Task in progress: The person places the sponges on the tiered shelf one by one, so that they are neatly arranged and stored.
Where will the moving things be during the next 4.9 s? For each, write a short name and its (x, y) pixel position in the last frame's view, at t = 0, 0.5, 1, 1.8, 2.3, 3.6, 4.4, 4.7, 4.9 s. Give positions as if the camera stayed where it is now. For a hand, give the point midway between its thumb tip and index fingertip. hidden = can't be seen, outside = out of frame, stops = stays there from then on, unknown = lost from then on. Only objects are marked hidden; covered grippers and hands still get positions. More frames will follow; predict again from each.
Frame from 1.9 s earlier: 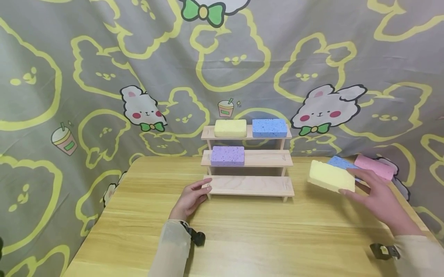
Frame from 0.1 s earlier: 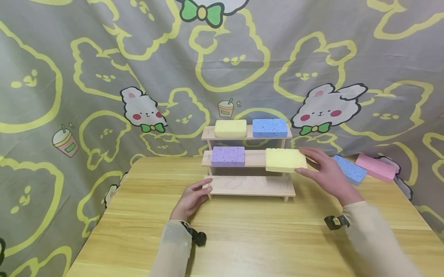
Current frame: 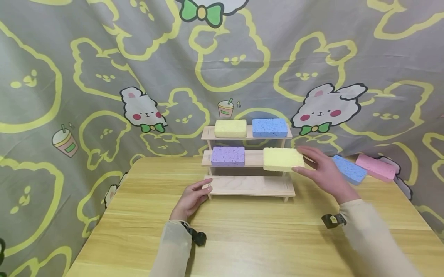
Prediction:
yellow sponge: (283, 159) (273, 157) stops
right hand: (296, 159) (287, 156) (283, 155) (300, 161) (316, 171) (357, 177) stops

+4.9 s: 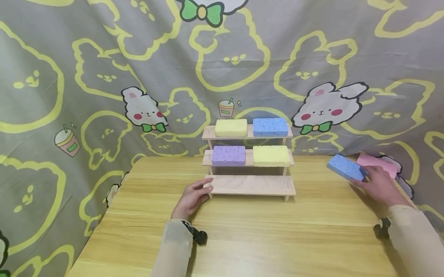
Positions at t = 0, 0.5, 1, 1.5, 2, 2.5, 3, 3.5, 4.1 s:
blue sponge: (347, 168) (347, 168) (346, 170) (344, 172) (343, 174) (341, 178) (338, 183) (333, 185) (324, 185)
right hand: (359, 174) (360, 175) (357, 177) (357, 176) (358, 177) (359, 182) (356, 186) (351, 188) (342, 189)

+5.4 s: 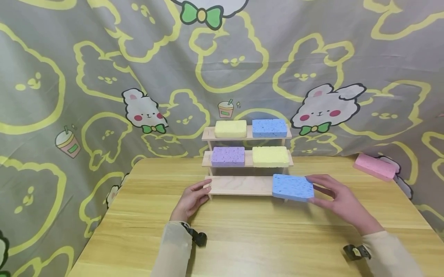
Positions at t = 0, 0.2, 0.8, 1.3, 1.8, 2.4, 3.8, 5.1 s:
blue sponge: (293, 188) (287, 188) (271, 186) (256, 187) (241, 188) (229, 186) stops
right hand: (309, 190) (303, 189) (287, 188) (270, 188) (254, 190) (242, 186) (281, 185) (320, 184)

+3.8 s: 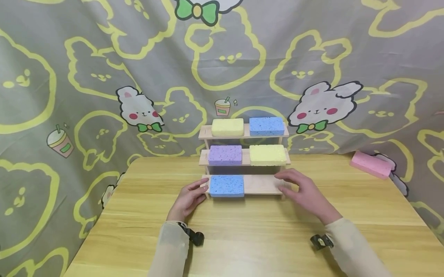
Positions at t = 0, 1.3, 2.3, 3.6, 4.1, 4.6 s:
right hand: (278, 184) (317, 182) (361, 181) (383, 171) stops

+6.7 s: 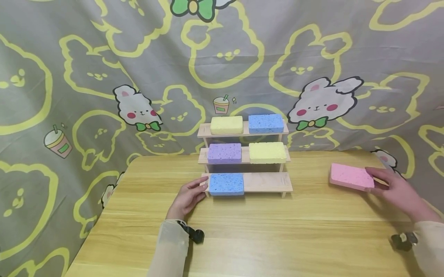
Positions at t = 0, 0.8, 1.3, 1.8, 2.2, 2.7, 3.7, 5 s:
pink sponge: (351, 178) (340, 182) (334, 183) (329, 185) (325, 185) (318, 185) (292, 185) (270, 181)
right hand: (368, 178) (359, 185) (353, 188) (348, 189) (344, 188) (336, 187) (309, 186) (284, 183)

